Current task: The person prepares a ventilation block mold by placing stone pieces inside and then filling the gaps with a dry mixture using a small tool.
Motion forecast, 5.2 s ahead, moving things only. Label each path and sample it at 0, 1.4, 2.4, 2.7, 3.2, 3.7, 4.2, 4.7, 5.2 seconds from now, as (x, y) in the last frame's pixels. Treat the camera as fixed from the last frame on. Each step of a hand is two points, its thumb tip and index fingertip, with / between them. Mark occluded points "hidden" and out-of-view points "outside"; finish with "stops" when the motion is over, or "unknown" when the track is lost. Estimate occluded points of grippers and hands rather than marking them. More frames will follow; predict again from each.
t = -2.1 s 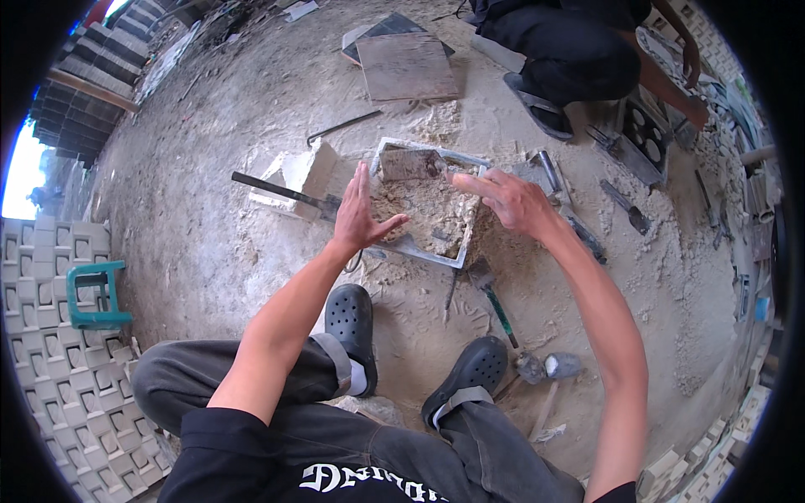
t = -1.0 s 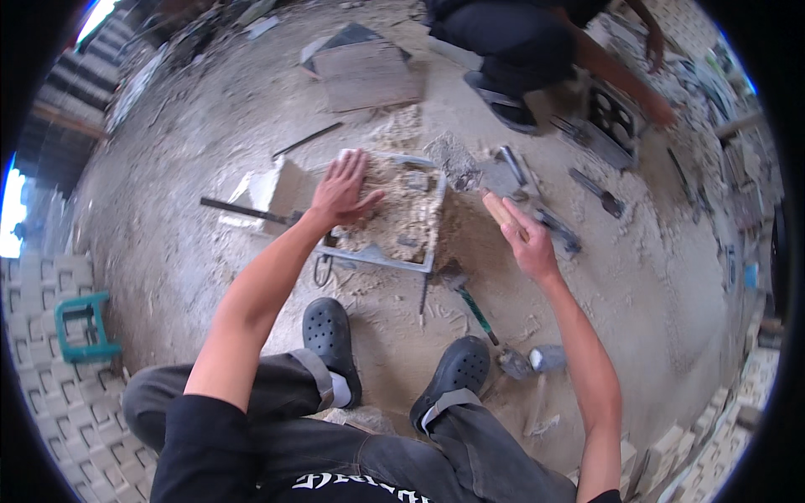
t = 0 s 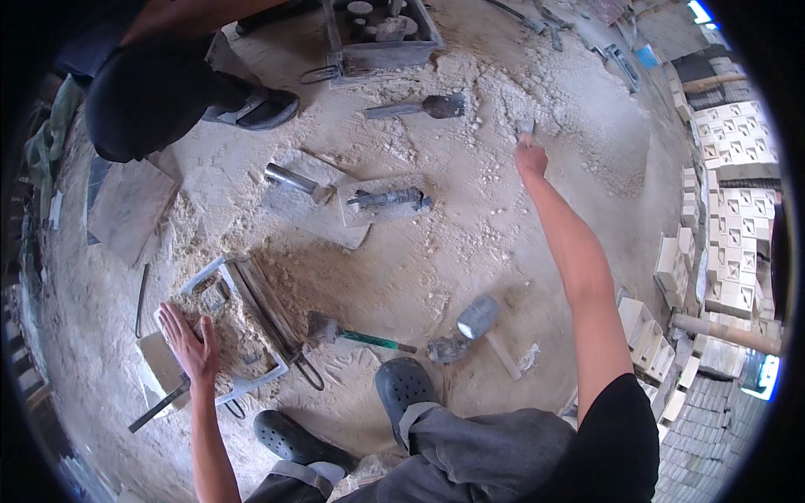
wooden-handled trowel: (525, 133) (276, 294) (244, 357) (264, 361) (278, 364) (321, 288) (253, 267) (239, 311) (222, 382)
left hand: (206, 318)/(167, 302) (170, 334)/(168, 304) (175, 246)/(202, 240) (184, 271)/(201, 253) (219, 272)/(199, 249) (250, 271)/(195, 266) (200, 358)/(176, 359) (252, 364)/(190, 374) (249, 364)/(191, 374)
right hand: (522, 137)/(524, 137) (331, 319)/(323, 287) (276, 376)/(270, 344) (296, 372)/(282, 350) (344, 377)/(318, 363) (380, 326)/(369, 298) (287, 300)/(266, 277) (277, 346)/(249, 326) (259, 400)/(226, 396)

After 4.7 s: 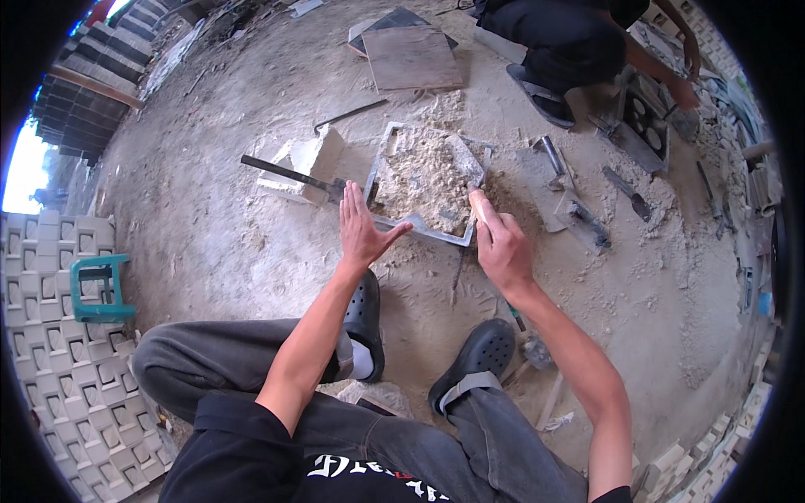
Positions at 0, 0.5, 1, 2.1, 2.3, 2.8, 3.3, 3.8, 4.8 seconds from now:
wooden-handled trowel: (473, 181) (410, 205) (491, 180) (449, 187) (414, 212) (501, 194) (552, 267) (531, 285) (531, 285)
green-handled metal tamping tool: (514, 314) (514, 314) (514, 314) (514, 314) (514, 314) (514, 314) (514, 314) (504, 286) (434, 206)
left hand: (410, 227)/(353, 183) (407, 225)/(350, 185) (413, 210)/(363, 173) (410, 220)/(350, 183) (406, 218)/(346, 184) (408, 225)/(375, 158) (411, 231)/(418, 151) (345, 241)/(387, 168) (413, 235)/(372, 165)
right hand: (486, 221)/(486, 192) (425, 241)/(414, 209) (505, 227)/(503, 193) (459, 228)/(449, 195) (444, 247)/(426, 220) (515, 249)/(520, 220) (558, 303)/(569, 286) (505, 301)/(520, 294) (537, 181)/(533, 223)

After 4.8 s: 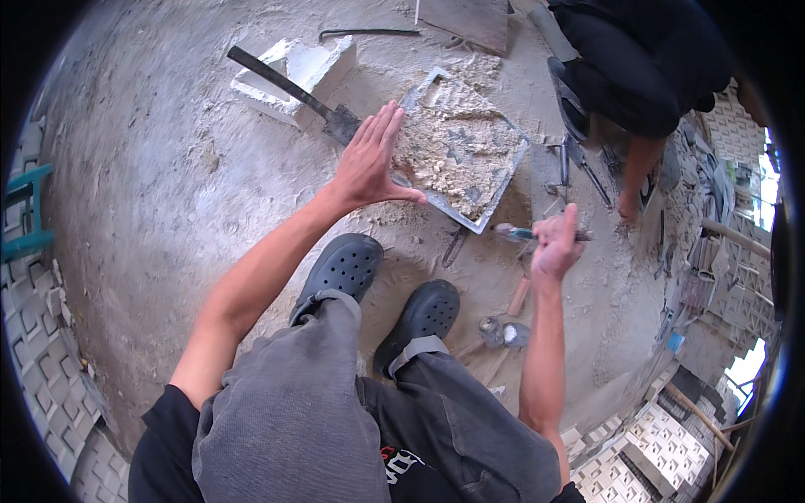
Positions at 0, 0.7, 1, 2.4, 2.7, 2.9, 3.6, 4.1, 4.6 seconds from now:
green-handled metal tamping tool: (536, 234) (423, 125) (409, 121) (398, 117) (405, 121) (404, 130) (430, 135) (495, 148) (434, 124)
left hand: (423, 203)/(403, 109) (427, 201)/(400, 109) (427, 200)/(398, 106) (427, 202)/(393, 106) (426, 200)/(391, 104) (427, 203)/(394, 107) (425, 199)/(394, 104) (420, 202)/(395, 103) (418, 200)/(384, 105)
right hand: (574, 206)/(555, 240) (485, 116)/(492, 165) (491, 117)/(490, 168) (455, 116)/(456, 164) (454, 111)/(454, 161) (441, 112)/(447, 160) (454, 115)/(453, 161) (544, 128)/(534, 176) (489, 109)/(473, 157)

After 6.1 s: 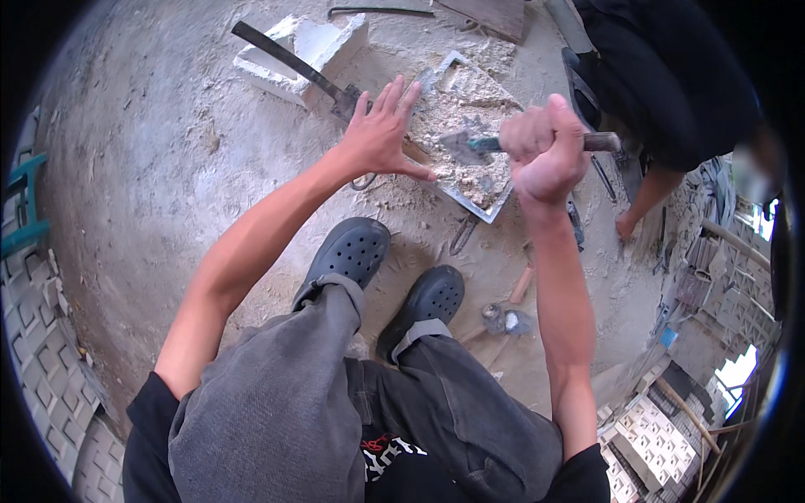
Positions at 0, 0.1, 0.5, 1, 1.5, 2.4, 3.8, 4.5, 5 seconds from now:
green-handled metal tamping tool: (518, 145) (520, 140) (520, 173) (493, 150) (466, 136) (470, 148) (473, 131) (452, 118) (478, 105)
left hand: (429, 182)/(410, 81) (431, 181)/(414, 79) (424, 187)/(404, 79) (450, 187)/(418, 87) (423, 190)/(393, 91) (430, 186)/(401, 91) (426, 186)/(417, 88) (427, 185)/(424, 89) (420, 182)/(414, 89)
right hand: (532, 97)/(526, 152) (559, 91)/(552, 148) (556, 125)/(548, 176) (522, 99)/(518, 154) (466, 97)/(461, 143) (460, 114)/(451, 155) (522, 95)/(509, 127) (471, 69)/(467, 119) (505, 56)/(491, 103)

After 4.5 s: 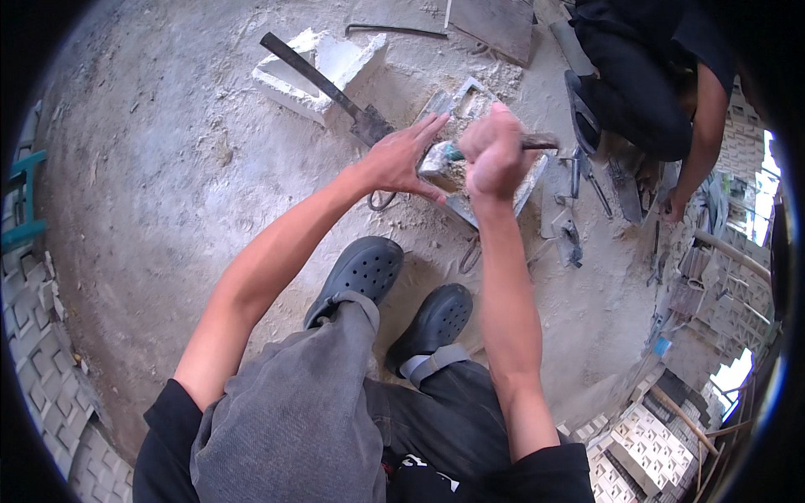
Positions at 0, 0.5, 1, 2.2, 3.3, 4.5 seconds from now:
green-handled metal tamping tool: (478, 150) (504, 140) (470, 139) (468, 142) (481, 175) (533, 183)
left hand: (441, 207)/(441, 114) (434, 204)/(432, 114) (439, 206)/(432, 113) (430, 206)/(426, 114) (432, 206)/(426, 108) unknown
right hand: (498, 105)/(491, 151) (531, 96)/(516, 139) (480, 98)/(465, 130) (485, 97)/(475, 135) (484, 136)/(471, 173) (569, 150)/(544, 173)

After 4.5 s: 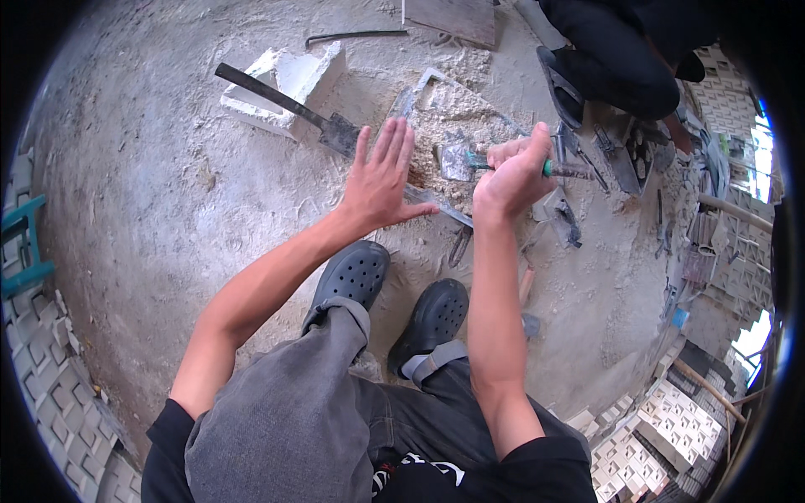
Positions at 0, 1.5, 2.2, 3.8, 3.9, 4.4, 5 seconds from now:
green-handled metal tamping tool: (506, 165) (488, 170) (526, 183) (496, 171) (479, 153) (523, 162) (472, 156)
right hand: (540, 123)/(515, 152) (513, 135)/(496, 170) (559, 147)/(543, 186) (513, 134)/(496, 166) (499, 126)/(488, 161) (545, 123)/(525, 157) (485, 114)/(476, 150)

